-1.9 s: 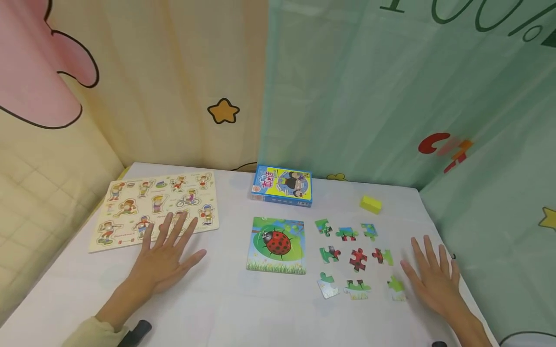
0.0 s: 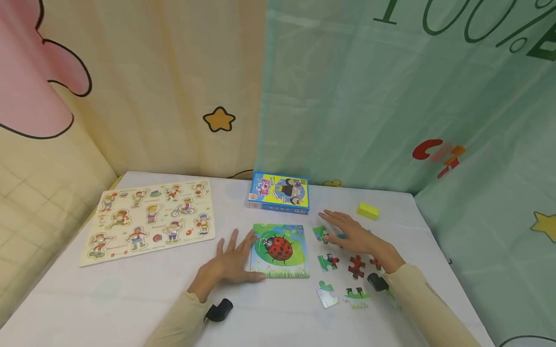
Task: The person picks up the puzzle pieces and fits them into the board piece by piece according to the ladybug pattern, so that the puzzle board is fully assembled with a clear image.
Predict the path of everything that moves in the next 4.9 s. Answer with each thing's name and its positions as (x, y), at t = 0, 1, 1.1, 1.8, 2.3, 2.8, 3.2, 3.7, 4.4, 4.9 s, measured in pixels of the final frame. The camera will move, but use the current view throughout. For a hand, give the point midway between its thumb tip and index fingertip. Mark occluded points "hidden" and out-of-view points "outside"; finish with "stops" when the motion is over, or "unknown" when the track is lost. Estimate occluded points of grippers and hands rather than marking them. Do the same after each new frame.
green leaf corner puzzle piece: (321, 233) (322, 232) (323, 232) (315, 231) (297, 232) (274, 234) (262, 232) stops
right hand: (321, 228) (319, 237) (319, 237) (311, 235) (293, 236) (273, 238) (263, 239) (259, 241) (290, 233) (324, 239)

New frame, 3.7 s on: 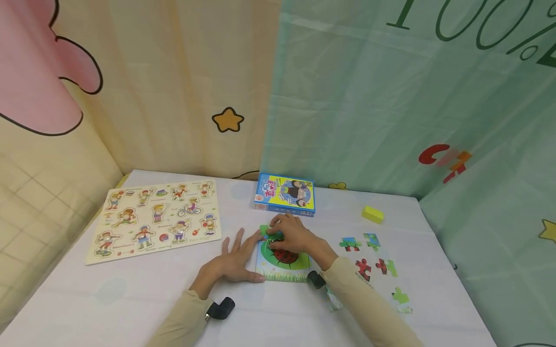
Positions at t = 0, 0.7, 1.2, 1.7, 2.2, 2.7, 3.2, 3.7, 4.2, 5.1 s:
blue and green edge puzzle piece: (349, 243) (349, 243) (349, 243) (350, 241) (350, 242) (350, 243) (339, 241) (317, 238) (304, 241) (290, 236)
right hand: (266, 242) (297, 235) (330, 242) (345, 243) (345, 245) (345, 245) (334, 243) (310, 243) (298, 248) (283, 243)

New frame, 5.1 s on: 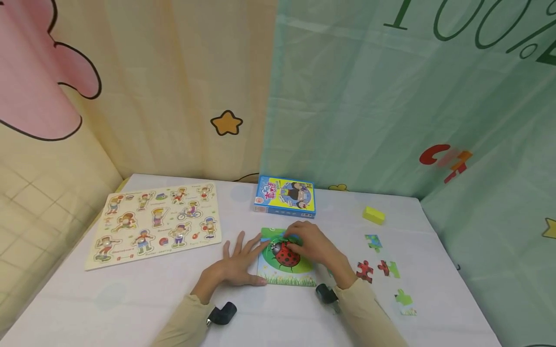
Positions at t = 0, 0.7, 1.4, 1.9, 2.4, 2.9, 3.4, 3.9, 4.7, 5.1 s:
ladybug puzzle board: (288, 257) (288, 257) (288, 257) (288, 257) (288, 257) (288, 257) (288, 257) (288, 257) (291, 246) (291, 246)
blue and lime corner puzzle piece: (374, 242) (374, 242) (374, 242) (374, 242) (374, 242) (376, 241) (378, 243) (374, 243) (328, 234) (309, 232)
left hand: (265, 263) (266, 263) (266, 263) (266, 264) (266, 265) (265, 264) (265, 264) (265, 264) (269, 252) (269, 251)
right hand: (283, 245) (277, 246) (296, 238) (330, 235) (352, 236) (366, 244) (370, 246) (370, 248) (324, 237) (304, 238)

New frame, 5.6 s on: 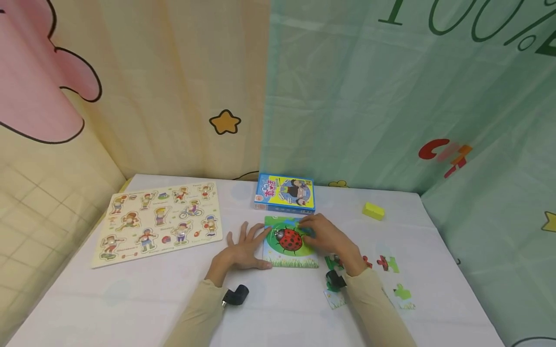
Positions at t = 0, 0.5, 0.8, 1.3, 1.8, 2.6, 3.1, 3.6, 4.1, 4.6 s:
green ladybug head puzzle piece: (333, 261) (333, 261) (333, 261) (335, 262) (335, 264) (326, 257) (294, 247) (276, 241) stops
right hand: (299, 235) (299, 231) (313, 233) (331, 265) (333, 268) (324, 263) (293, 251) (275, 245) stops

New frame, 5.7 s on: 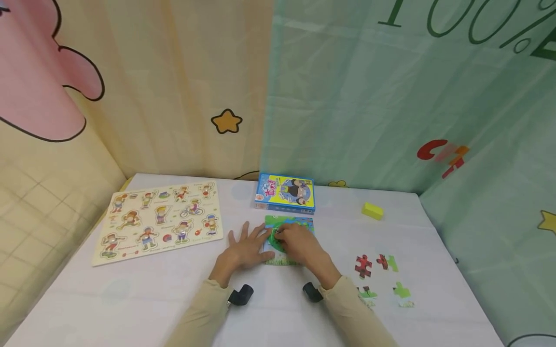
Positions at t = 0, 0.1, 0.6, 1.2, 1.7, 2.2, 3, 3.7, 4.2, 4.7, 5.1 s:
red spotted puzzle piece: (363, 266) (363, 266) (363, 266) (363, 266) (363, 267) (362, 268) (361, 265) (326, 245) (295, 242) (289, 242) (289, 241)
right hand: (275, 242) (275, 241) (275, 244) (284, 246) (329, 258) (356, 273) (354, 267) (320, 246) (293, 243) (285, 245) (286, 246)

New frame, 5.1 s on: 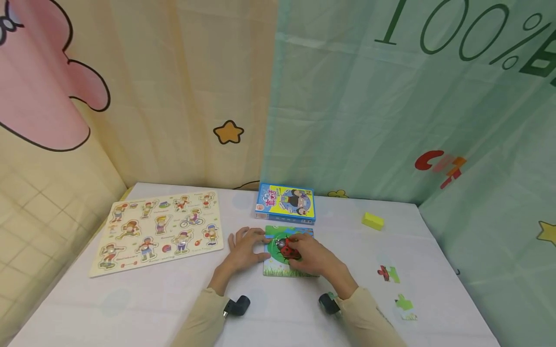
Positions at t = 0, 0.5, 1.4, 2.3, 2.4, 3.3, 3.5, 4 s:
right hand: (286, 256) (286, 254) (285, 254) (334, 249) (340, 249) (375, 264) (379, 266) (383, 270)

